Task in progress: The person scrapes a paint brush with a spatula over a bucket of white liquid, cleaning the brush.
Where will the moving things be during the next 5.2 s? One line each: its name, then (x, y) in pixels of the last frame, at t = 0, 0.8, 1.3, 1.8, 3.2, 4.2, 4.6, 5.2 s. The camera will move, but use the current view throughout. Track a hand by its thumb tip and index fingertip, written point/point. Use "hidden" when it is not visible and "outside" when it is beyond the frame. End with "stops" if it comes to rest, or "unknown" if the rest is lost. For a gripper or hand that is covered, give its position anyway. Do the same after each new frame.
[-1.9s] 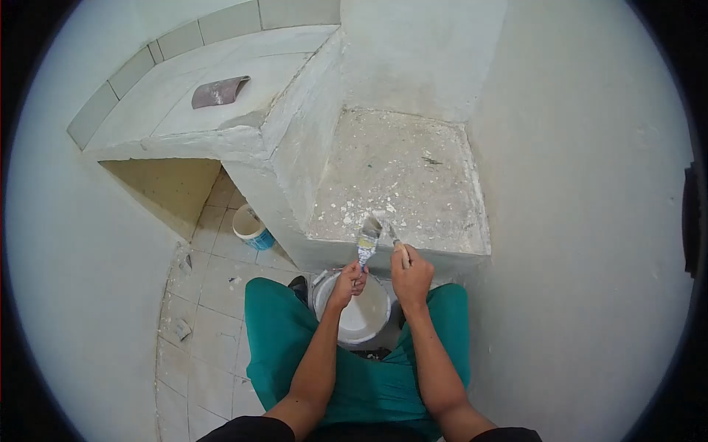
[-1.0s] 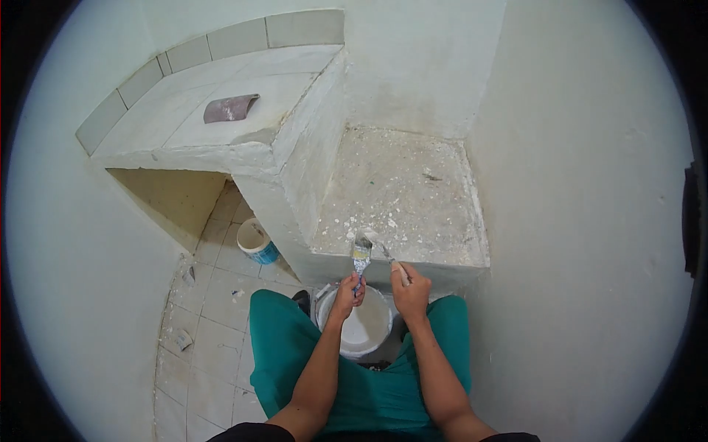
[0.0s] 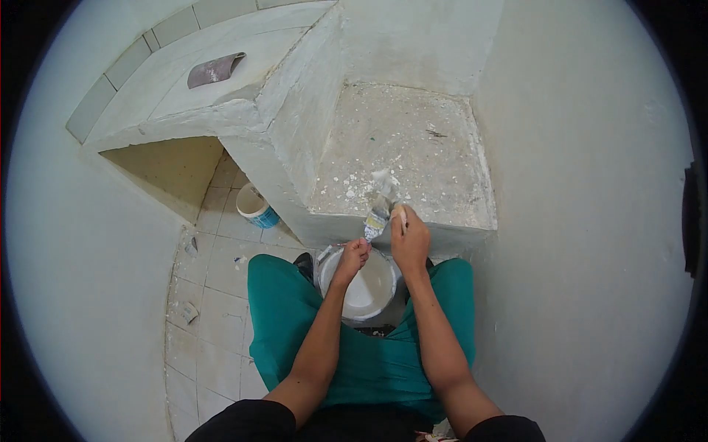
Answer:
paint-stained brush with blue handle: (374, 223) (363, 245) (362, 240) (365, 240) (362, 223) (374, 230) (333, 221) (318, 227)
metal spatula with wooden handle: (393, 200) (398, 217) (401, 230) (402, 235) (382, 233) (401, 210) (381, 204) (347, 213)
left hand: (366, 237)/(367, 250) (362, 262)/(372, 272) (361, 257)/(369, 267) (364, 258)/(372, 270) (363, 244)/(368, 247) (367, 248)/(363, 247) (337, 239)/(346, 245) (318, 246)/(328, 252)
right hand: (400, 214)/(403, 208) (402, 247)/(408, 230) (403, 256)/(407, 241) (407, 259)/(413, 245) (390, 243)/(394, 252) (405, 222)/(407, 227) (381, 225)/(389, 212) (351, 237)/(355, 224)

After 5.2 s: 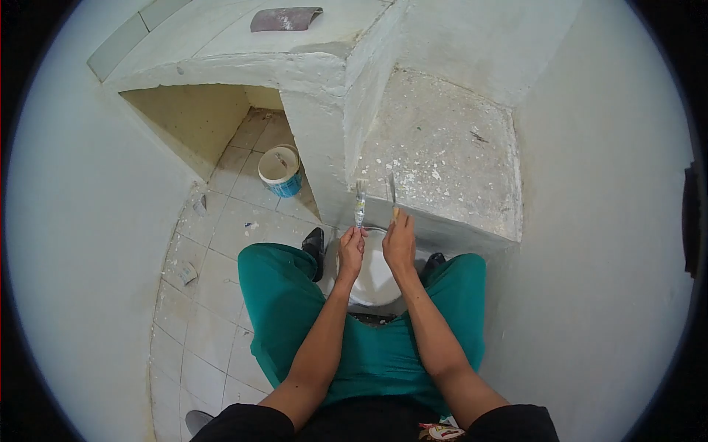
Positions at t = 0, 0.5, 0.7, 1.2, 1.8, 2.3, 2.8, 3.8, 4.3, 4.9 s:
paint-stained brush with blue handle: (360, 208) (371, 209) (371, 209) (381, 214) (386, 220) (399, 232) (376, 209) (384, 214) (389, 215) (395, 212)
metal spatula with wooden handle: (394, 199) (397, 208) (403, 205) (410, 221) (424, 223) (431, 220) (422, 220) (413, 221) (439, 202) (445, 202)
left hand: (356, 227)/(365, 235) (366, 229)/(374, 237) (363, 228)/(374, 238) (373, 230)/(377, 241) (373, 237)/(374, 236) (387, 238)/(384, 237) (368, 221)/(378, 232) (380, 228)/(381, 241) (382, 228)/(383, 243) (389, 228)/(390, 242)
right hand: (394, 224)/(400, 212) (400, 229)/(404, 219) (405, 223)/(409, 217) (419, 232)/(422, 243) (438, 232)/(441, 243) (434, 222)/(436, 231) (432, 228)/(432, 235) (425, 230)/(426, 241) (441, 220)/(443, 218) (445, 226)/(451, 215)

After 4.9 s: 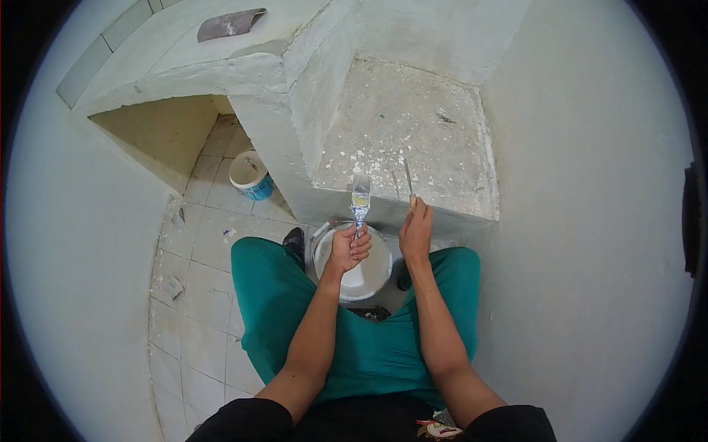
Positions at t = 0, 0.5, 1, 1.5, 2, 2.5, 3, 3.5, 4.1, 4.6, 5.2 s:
paint-stained brush with blue handle: (361, 203) (361, 203) (357, 194) (364, 197) (372, 201) (378, 206) (376, 203) (365, 196) (370, 201) (377, 202) (376, 199)
metal spatula with wooden handle: (410, 187) (418, 183) (417, 188) (390, 192) (398, 194) (406, 196) (418, 199) (402, 196) (392, 206) (421, 187) (388, 208)
left hand: (356, 220)/(359, 234) (357, 220)/(360, 235) (356, 212)/(363, 218) (362, 215)/(367, 222) (366, 217)/(372, 229) (370, 222)/(374, 232) (368, 221)/(372, 231) (362, 216)/(369, 223) (368, 220)/(372, 227) (374, 224)/(377, 227) (367, 219)/(370, 230)
right hand: (413, 212)/(418, 199) (417, 208)/(421, 196) (416, 210)/(420, 199) (400, 213)/(404, 201) (409, 203)/(412, 190) (425, 217)/(423, 196) (434, 219)/(431, 199) (415, 214)/(414, 212) (396, 222)/(402, 220) (421, 207)/(427, 197) (390, 224)/(396, 221)

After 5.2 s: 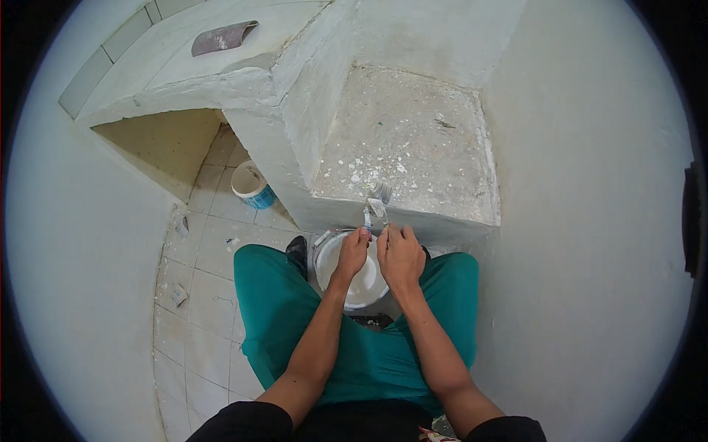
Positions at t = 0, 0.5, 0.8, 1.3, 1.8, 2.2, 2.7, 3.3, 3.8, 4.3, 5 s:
paint-stained brush with blue handle: (374, 208) (372, 208) (368, 209) (364, 210) (365, 212) (366, 215) (367, 215) (357, 211) (353, 207) (363, 207) (362, 203)
metal spatula with wooden handle: (384, 218) (386, 215) (387, 214) (386, 216) (385, 216) (388, 216) (395, 216) (427, 196) (422, 208) (466, 212) (470, 207)
left hand: (365, 228)/(369, 238) (364, 228)/(366, 235) (362, 227)/(359, 231) (365, 230)/(365, 235) (355, 227)/(362, 235) (357, 228)/(358, 239) (357, 230)/(356, 239) (348, 228)/(354, 238) (344, 226)/(354, 237) (353, 226)/(365, 236) (354, 219)/(366, 229)
right hand: (386, 233)/(392, 230) (390, 231)/(395, 224) (390, 231)/(396, 226) (389, 231)/(394, 226) (391, 232)/(395, 229) (393, 232)/(397, 235) (400, 226)/(406, 231) (433, 211)/(435, 206) (432, 219)/(429, 226) (477, 229)/(479, 217) (483, 220)/(480, 207)

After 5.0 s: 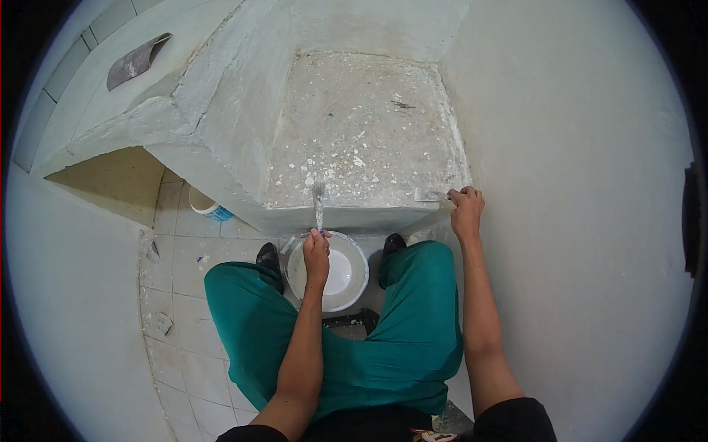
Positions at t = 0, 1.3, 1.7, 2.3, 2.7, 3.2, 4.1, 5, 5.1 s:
paint-stained brush with blue handle: (320, 210) (305, 207) (309, 200) (306, 188) (302, 188) (299, 186) (299, 187) (308, 191) (306, 191)
metal spatula with wooden handle: (440, 197) (379, 174) (395, 132) (373, 125) (359, 130) (349, 130) (368, 182) (367, 195) (363, 189)
left hand: (314, 229)/(328, 237) (301, 226)/(317, 232) (303, 219)/(320, 226) (302, 208)/(318, 214) (297, 209)/(314, 216) (295, 208)/(312, 213) (296, 212)/(315, 218) (303, 214)/(321, 222) (301, 214)/(320, 222)
right hand: (456, 209)/(451, 195) (401, 185)/(391, 169) (410, 128)/(404, 125) (391, 119)/(378, 116) (377, 118)/(363, 116) (369, 121)/(355, 118) (394, 197)/(382, 181) (384, 205)/(381, 198) (381, 201)/(380, 194)

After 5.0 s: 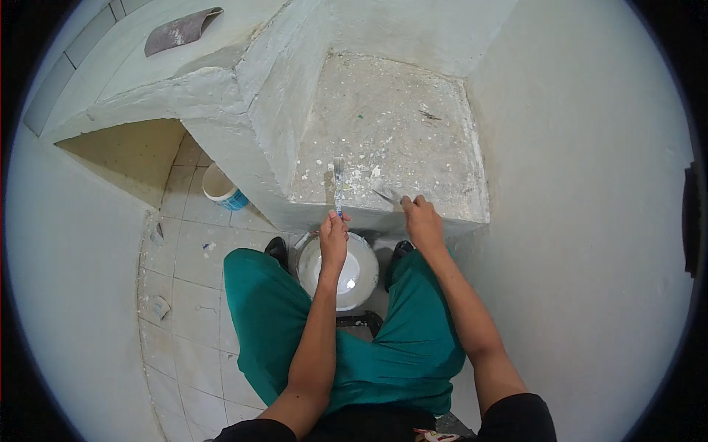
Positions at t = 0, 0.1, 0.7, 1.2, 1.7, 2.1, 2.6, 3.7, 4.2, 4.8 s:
paint-stained brush with blue handle: (338, 189) (336, 189) (328, 187) (334, 188) (331, 189) (333, 188) (334, 189) (327, 186) stops
metal spatula with wooden handle: (395, 199) (392, 193) (396, 201) (385, 192) (382, 189) (389, 197) (393, 191) (364, 198) (376, 199) (376, 197)
right hand: (411, 210)/(408, 203) (408, 206)/(407, 199) (407, 212)/(409, 210) (395, 201)/(397, 201) (390, 198)/(394, 199) (399, 204)/(401, 212) (397, 207)/(400, 210) (362, 208)/(368, 212) (380, 207)/(382, 214) (378, 207)/(382, 212)

